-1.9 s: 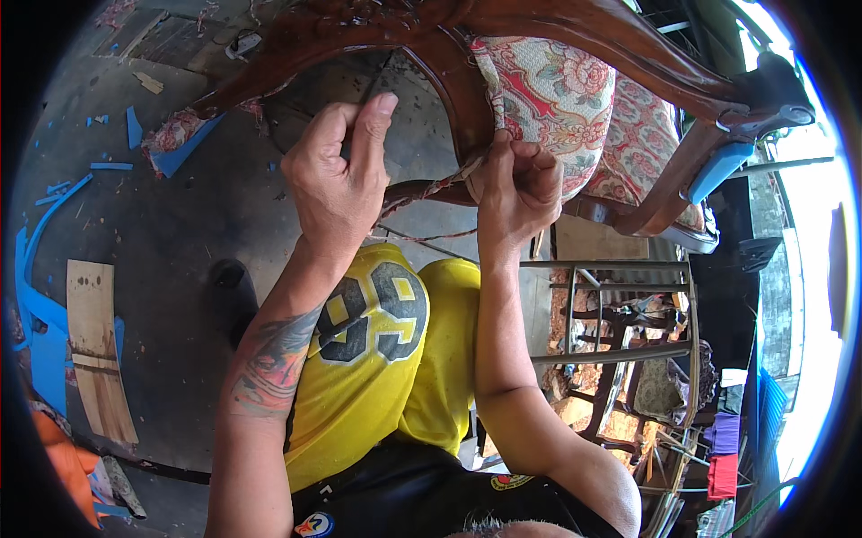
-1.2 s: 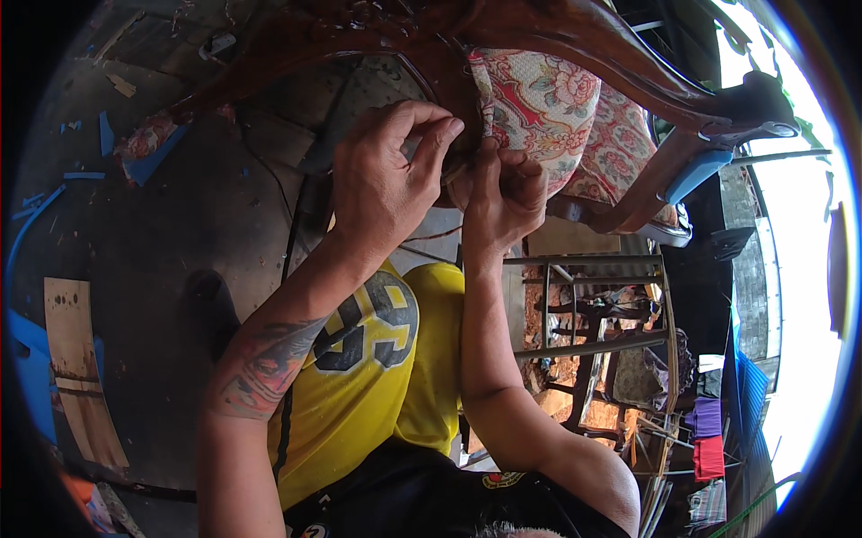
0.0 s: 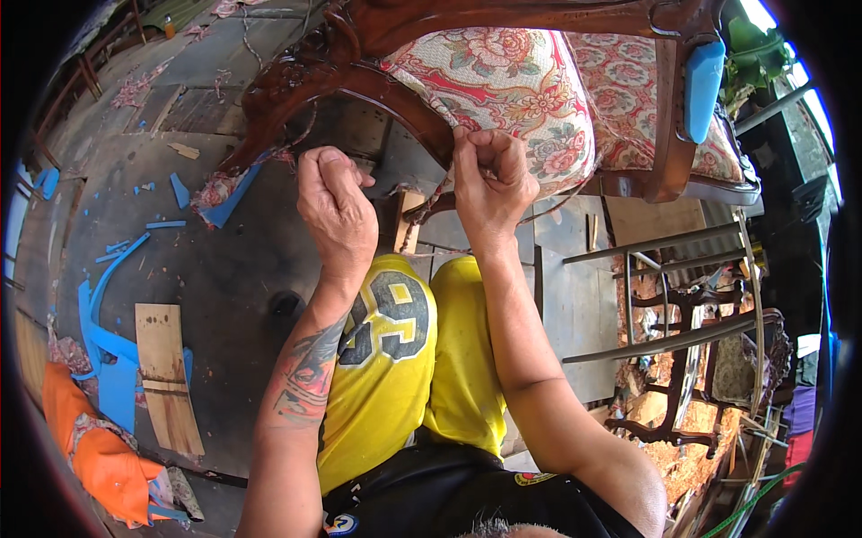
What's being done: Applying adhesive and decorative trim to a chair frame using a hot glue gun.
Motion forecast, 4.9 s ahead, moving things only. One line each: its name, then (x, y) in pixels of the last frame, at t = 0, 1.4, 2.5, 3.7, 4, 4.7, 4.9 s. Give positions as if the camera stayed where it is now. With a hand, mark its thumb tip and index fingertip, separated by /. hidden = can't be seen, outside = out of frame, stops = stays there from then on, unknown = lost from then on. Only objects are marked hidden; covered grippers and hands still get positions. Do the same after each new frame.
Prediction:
floral fabric trim cord: (448, 175) (454, 126) (444, 173) (476, 213) (480, 216) (451, 209) (456, 211)
left hand: (331, 148)/(349, 165) (409, 153)/(455, 134) (387, 146)/(451, 132) stops
right hand: (462, 134)/(474, 140) (455, 137)/(473, 139) (428, 191)/(422, 187) (493, 286)/(492, 280) (516, 307)/(518, 300) (464, 198)/(427, 215) (458, 193)/(429, 204)

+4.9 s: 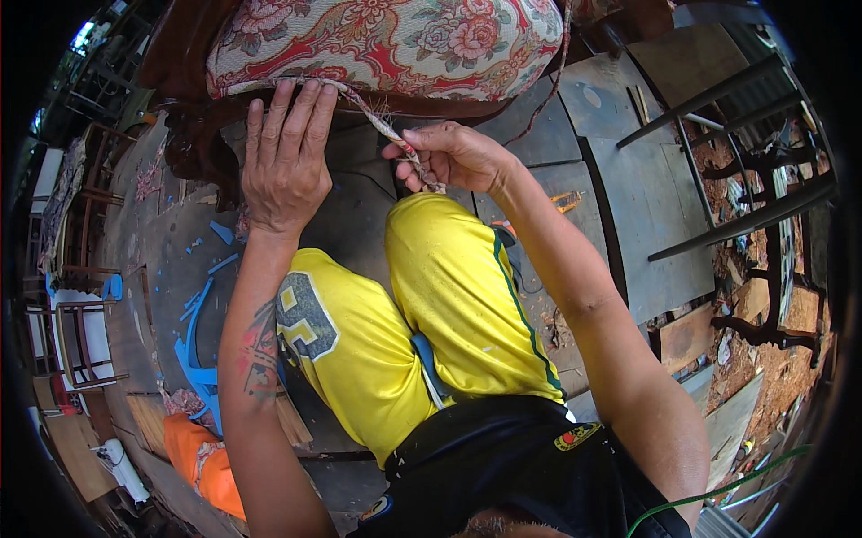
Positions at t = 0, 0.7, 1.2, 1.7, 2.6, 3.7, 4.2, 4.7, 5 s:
floral fabric trim cord: (408, 151) (400, 138) (414, 108) (372, 124) (398, 167) (390, 151) (397, 149) (382, 158) (370, 155)
orange hot glue gun: (562, 203) (562, 203) (562, 203) (562, 203) (545, 219) (648, 179) (524, 171) (474, 152) (454, 150)
left hand: (304, 129)/(332, 86) (309, 129)/(337, 84) (308, 130)/(336, 84) (309, 134)/(344, 90) (310, 136)/(313, 118) (314, 125)/(310, 91) (344, 103)/(317, 94) (319, 104)/(312, 98) (311, 104)/(309, 97)
right hand: (409, 130)/(389, 153) (402, 144)/(399, 142) (429, 118)/(438, 114) (405, 139)/(387, 111) (537, 243)/(565, 226) (645, 247)/(619, 178) (496, 243)/(482, 201) (433, 223)/(439, 188) (416, 221)/(427, 159)

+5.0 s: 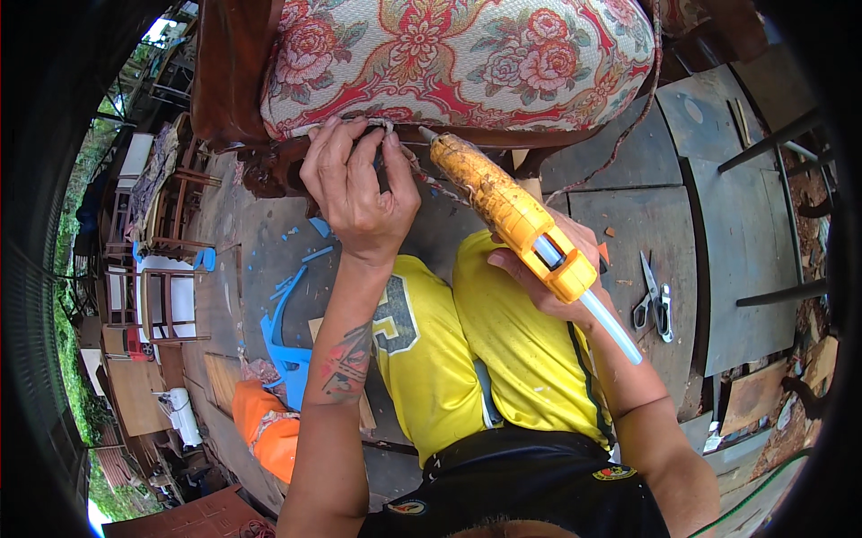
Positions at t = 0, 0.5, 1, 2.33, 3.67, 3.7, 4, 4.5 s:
orange hot glue gun: (512, 215) (488, 206) (474, 202) (473, 196) (463, 202) stops
right hand: (490, 260)/(502, 199) (474, 242)/(493, 175) (458, 237)/(474, 187) (462, 227)/(473, 183) (463, 218)/(468, 184) stops

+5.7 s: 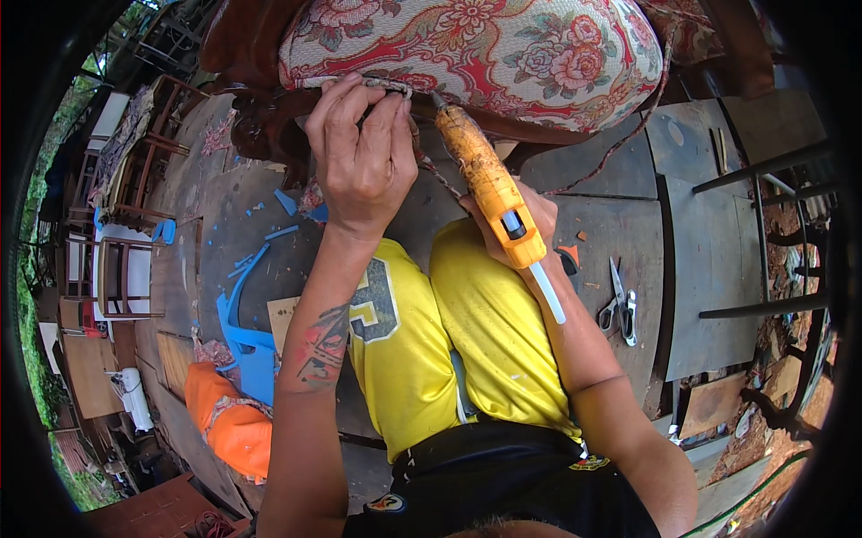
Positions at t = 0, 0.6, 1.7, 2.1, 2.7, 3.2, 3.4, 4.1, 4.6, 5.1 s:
floral fabric trim cord: (442, 180) (446, 185) (451, 189) (453, 189) (455, 191) (455, 193) (459, 193) (475, 187) (455, 184) (457, 167)
orange hot glue gun: (489, 186) (494, 188) (506, 192) (510, 194) (513, 195) (518, 197) (514, 198) (633, 236) (616, 241) (616, 241)
left hand: (396, 106)/(399, 95) (397, 106)/(399, 96) (398, 104)/(399, 95) (397, 104)/(397, 95) (398, 104)/(399, 95) (397, 104)/(397, 95) (398, 104)/(399, 95) (417, 111)/(414, 102) (389, 96)/(392, 85) (392, 101)/(400, 87)
right hand: (464, 201)/(478, 180) (471, 203)/(484, 182) (480, 210)/(491, 182) (483, 208)/(496, 182) (486, 210)/(498, 186) (492, 209)/(506, 187) (500, 212)/(517, 186) (631, 243)/(653, 230) (467, 145)/(457, 132) (471, 155)/(460, 144)

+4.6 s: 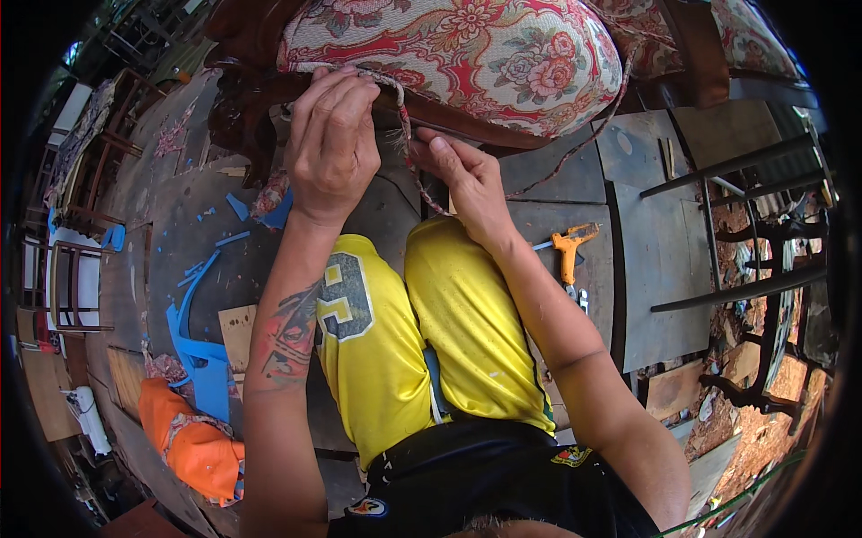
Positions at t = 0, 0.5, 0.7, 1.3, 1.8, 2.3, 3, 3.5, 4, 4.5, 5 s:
floral fabric trim cord: (418, 182) (422, 164) (433, 157) (444, 118) (438, 117) (431, 115) (437, 111) (441, 105) stops
left hand: (363, 93)/(371, 81) (365, 98)/(378, 84) (365, 96)/(378, 82) (373, 98)/(387, 81) (378, 102)/(375, 81) (377, 109)/(371, 89) (377, 112)/(384, 82) (385, 105)/(393, 77) (397, 94)/(391, 76) (411, 98)/(402, 82) (409, 90)/(398, 82)
right hand: (429, 146)/(419, 135) (435, 154)/(424, 144) (440, 156)/(440, 143) (484, 144)/(451, 113) (492, 131)/(455, 110) (492, 134)/(449, 114) (492, 132)/(450, 111) (494, 125)/(454, 105) stops

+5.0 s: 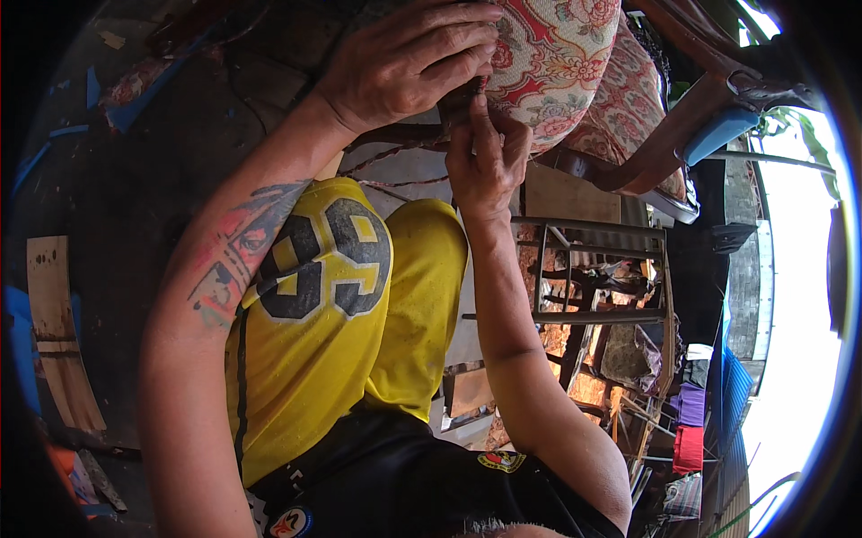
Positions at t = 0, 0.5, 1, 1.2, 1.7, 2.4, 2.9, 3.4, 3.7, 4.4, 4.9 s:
floral fabric trim cord: (481, 91) (473, 86) (461, 83) (456, 81) (459, 79) (463, 81) (477, 86) (478, 84) (477, 84) (469, 83) (458, 81)
left hand: (481, 61)/(488, 50) (459, 69)/(484, 58) (448, 64)/(471, 52) (441, 61)/(467, 50) (446, 60)/(462, 52) (452, 64)/(473, 55) (454, 61)/(488, 57) (454, 63)/(491, 57) (458, 63)/(487, 58) (461, 72)/(477, 61) (451, 57)/(462, 51)
right hand: (469, 122)/(475, 93) (453, 126)/(470, 92) (437, 120)/(464, 89) (435, 121)/(462, 89) (437, 119)/(469, 87) (449, 121)/(464, 87) (469, 125)/(472, 97) (471, 123)/(474, 94) (459, 125)/(475, 90) (445, 121)/(466, 89) (434, 118)/(462, 87)

